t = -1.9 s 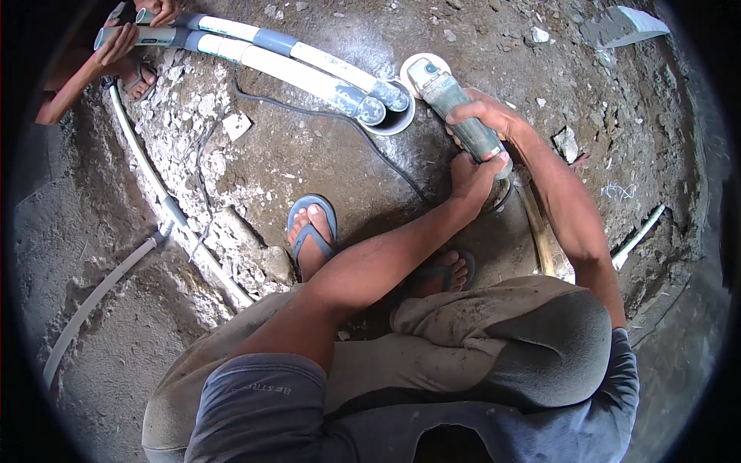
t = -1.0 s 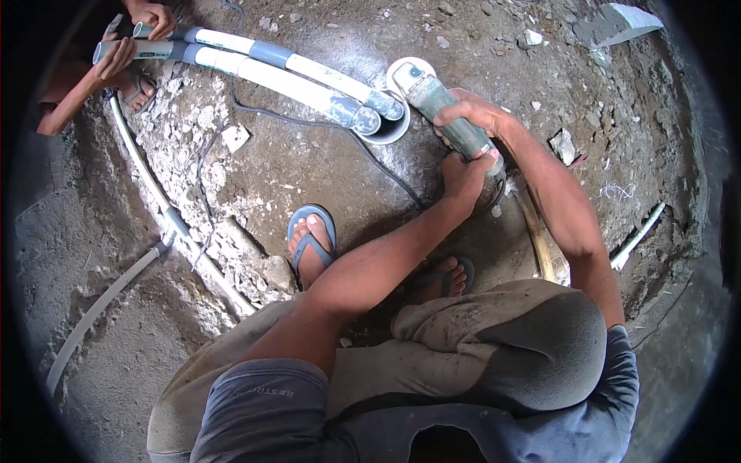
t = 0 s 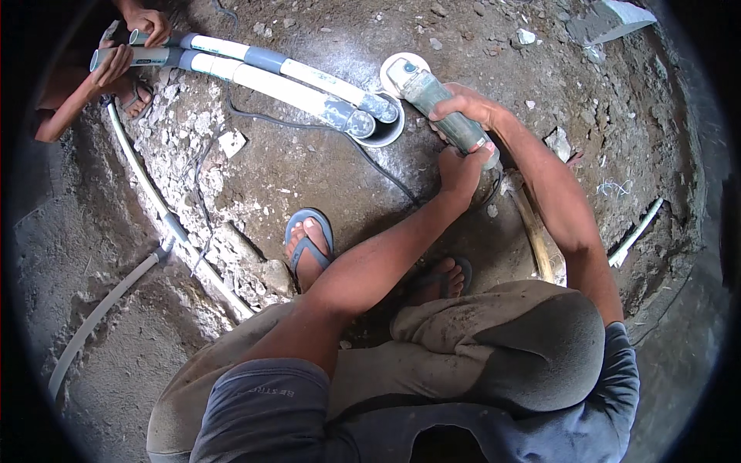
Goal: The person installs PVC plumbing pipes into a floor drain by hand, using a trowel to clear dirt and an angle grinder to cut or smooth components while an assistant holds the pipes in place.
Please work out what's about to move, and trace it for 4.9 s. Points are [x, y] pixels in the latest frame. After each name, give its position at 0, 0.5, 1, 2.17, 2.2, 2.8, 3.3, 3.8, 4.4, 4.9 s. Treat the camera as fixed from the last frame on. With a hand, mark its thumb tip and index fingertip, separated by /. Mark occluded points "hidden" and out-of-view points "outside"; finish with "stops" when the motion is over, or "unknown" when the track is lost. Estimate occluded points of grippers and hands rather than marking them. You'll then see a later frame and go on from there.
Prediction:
green angle grinder: [439, 108] [443, 111] [446, 119] [535, 120] [537, 119] [472, 55] [330, 23] [293, 42] [266, 54] [274, 40]
wooden-handled hammer: [531, 229] [531, 229] [531, 229] [531, 229] [531, 229] [510, 197] [481, 159] [421, 129] [557, 170] [569, 153]
small white PVC shard: hidden hidden hidden hidden hidden hidden hidden hidden [432, 85] [436, 67]
left hand: [489, 145]/[484, 150] [491, 150]/[486, 153] [495, 157]/[490, 159] [511, 189]/[508, 145] [511, 189]/[508, 145] [489, 139]/[456, 111] [362, 111]/[334, 98] [331, 111]/[318, 114] [303, 122]/[298, 123] [307, 141]/[300, 124]
right hand: [434, 115]/[425, 112] [436, 119]/[427, 113] [441, 126]/[433, 121] [536, 90]/[516, 90] [537, 91]/[518, 91] [512, 163]/[520, 159] [473, 166]/[479, 167] [414, 128]/[421, 121] [483, 101]/[487, 97] [413, 83]/[407, 69]

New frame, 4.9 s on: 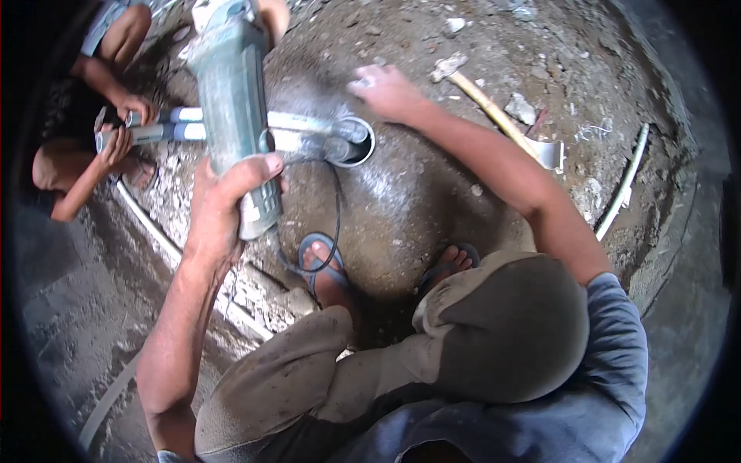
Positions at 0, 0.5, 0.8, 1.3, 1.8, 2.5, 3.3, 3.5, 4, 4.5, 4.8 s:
green angle grinder: [235, 104] [244, 89] [246, 86] [270, 120] [465, 165] [530, 170] [520, 173] [517, 175] stops
wooden-handled hammer: [483, 101] [494, 90] [523, 105] [573, 167] stops
left hand: [273, 162]/[271, 155] [271, 149]/[272, 143] [279, 152]/[280, 148] [323, 191]/[318, 167] [455, 242]/[455, 217] [433, 302]/[431, 282] [422, 302]/[422, 273] [418, 303]/[422, 273] [413, 301]/[420, 274] stops
right hand: [372, 102]/[363, 92] [471, 97]/[487, 87] [522, 117]/[533, 118] [479, 99]/[457, 105] [483, 133]/[431, 136] [550, 159]/[514, 138] [534, 155]/[504, 155] [530, 158]/[503, 154] [528, 162]/[503, 160] stops

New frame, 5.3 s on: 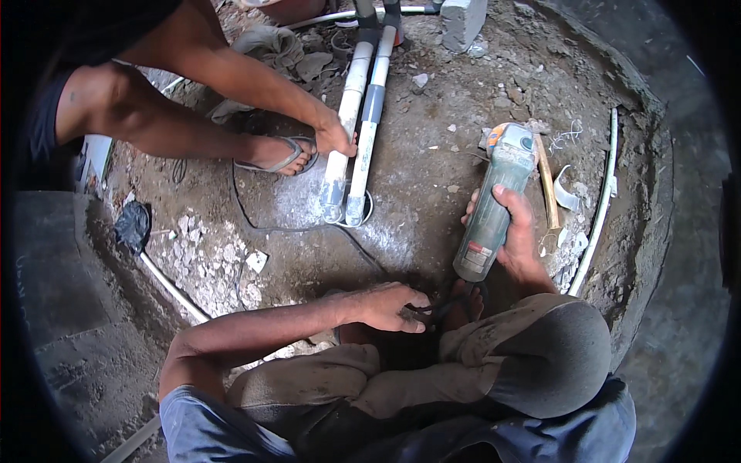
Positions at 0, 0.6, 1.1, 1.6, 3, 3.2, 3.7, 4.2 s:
green angle grinder: [498, 199] [507, 205] [507, 207] [513, 201] [462, 195] [449, 190] [386, 158] [311, 125]
left hand: [421, 332]/[426, 307] [420, 325]/[423, 302] [420, 325]/[422, 302] [424, 317]/[427, 294] [427, 257]/[436, 256] [420, 222]/[433, 235] [399, 233]/[392, 219] [334, 194]/[326, 180]
right hand: [501, 188]/[483, 190] [512, 190]/[494, 191] [514, 189]/[497, 189] [515, 185]/[500, 184] [467, 172]/[449, 175] [452, 169]/[435, 175] [381, 157]/[370, 152] [410, 199]/[400, 198]

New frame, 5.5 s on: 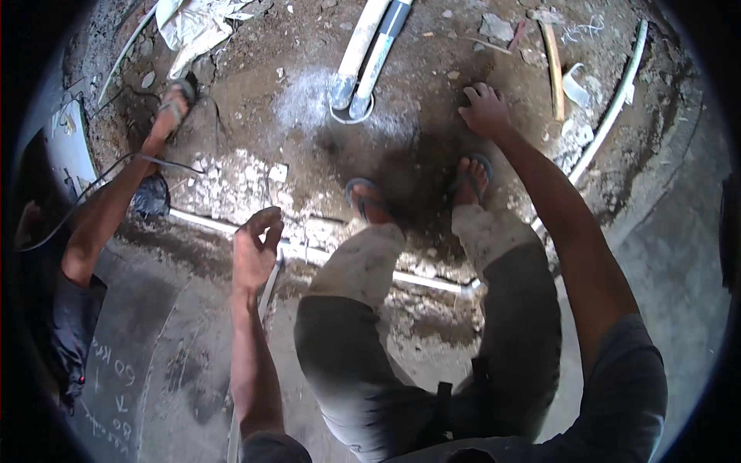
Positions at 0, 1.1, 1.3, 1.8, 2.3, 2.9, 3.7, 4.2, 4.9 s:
thick white PVC pipe with gray elbows: [366, 25] [340, 59] [329, 50] [339, 48] [344, 50] [369, 32] [386, 50] [354, 46] [368, 35]
thin white PVC pipe with gray coupling: [394, 20] [368, 81] [360, 74] [368, 68] [365, 76] [398, 46] [416, 65] [356, 97] [391, 53]
left hand: [275, 225]/[273, 210] [354, 82]/[351, 89] [346, 80]/[345, 92] [349, 60]/[350, 64] [355, 70]/[345, 69] [358, 51]/[359, 60] [363, 66]/[357, 74] [348, 61]/[346, 83] [357, 67]/[354, 80]
right hand: [461, 109]/[467, 88] [383, 59]/[374, 69] [377, 58]/[370, 75] [381, 57]/[378, 66] [373, 37]/[375, 50] [391, 47]/[383, 60] [405, 60]/[391, 74] [383, 45]/[380, 61] [383, 56]/[386, 70]

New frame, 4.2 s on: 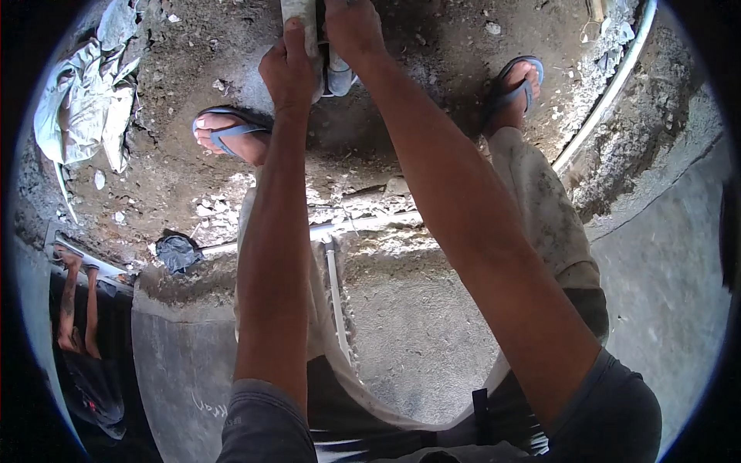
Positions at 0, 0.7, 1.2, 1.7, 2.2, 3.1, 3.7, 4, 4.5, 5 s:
thick white PVC pipe with gray elbows: [299, 12] outside [317, 1] outside outside outside outside outside outside outside
thin white PVC pipe with gray coupling: [337, 60] outside outside outside outside stops
left hand: [301, 22]/[314, 46] [317, 23]/[322, 37] [300, 28]/[309, 40] [306, 31]/[317, 41] [322, 89]/[345, 81] [326, 62]/[350, 48] [329, 71]/[343, 54] [323, 78]/[343, 65] [327, 56]/[342, 47] [317, 57]/[340, 73]
right hand: outside outside/[359, 5] outside/[353, 9] outside/[359, 12] [318, 41]/[334, 28] [321, 29]/[345, 16] [333, 61]/[347, 50] outside outside outside

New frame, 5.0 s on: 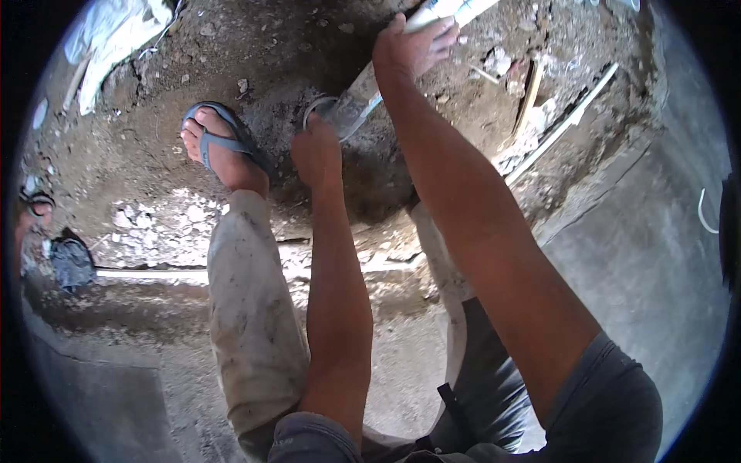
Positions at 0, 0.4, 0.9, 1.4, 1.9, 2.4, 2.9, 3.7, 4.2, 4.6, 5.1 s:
thick white PVC pipe with gray elbows: [424, 23] [362, 81] [333, 78] [342, 55] [356, 64] [329, 51] [345, 37] [347, 31] [355, 11] [357, 36] [354, 69]
thin white PVC pipe with gray coupling: [469, 12] [412, 54] [354, 109] [361, 90] [378, 75] [347, 69] [353, 62] [360, 61] [360, 61] [371, 41] [350, 94]
left hand: [325, 111]/[333, 132] [338, 80]/[333, 86] [323, 96]/[321, 106] [318, 78]/[320, 90] [329, 85]/[324, 95] [320, 80]/[321, 94] [346, 52]/[333, 67] [349, 67]/[329, 81] [341, 65]/[316, 78] [353, 66]/[332, 80] [361, 73]/[338, 82]
right hand: [400, 19]/[455, 26] [397, 26]/[449, 23] [377, 65]/[365, 69] [360, 61]/[352, 63] [373, 65]/[355, 76] [400, 68]/[398, 69] [373, 31]/[355, 31] [389, 69]/[377, 77] [455, 125]/[447, 113] [394, 29]/[373, 40] [416, 30]/[374, 32]

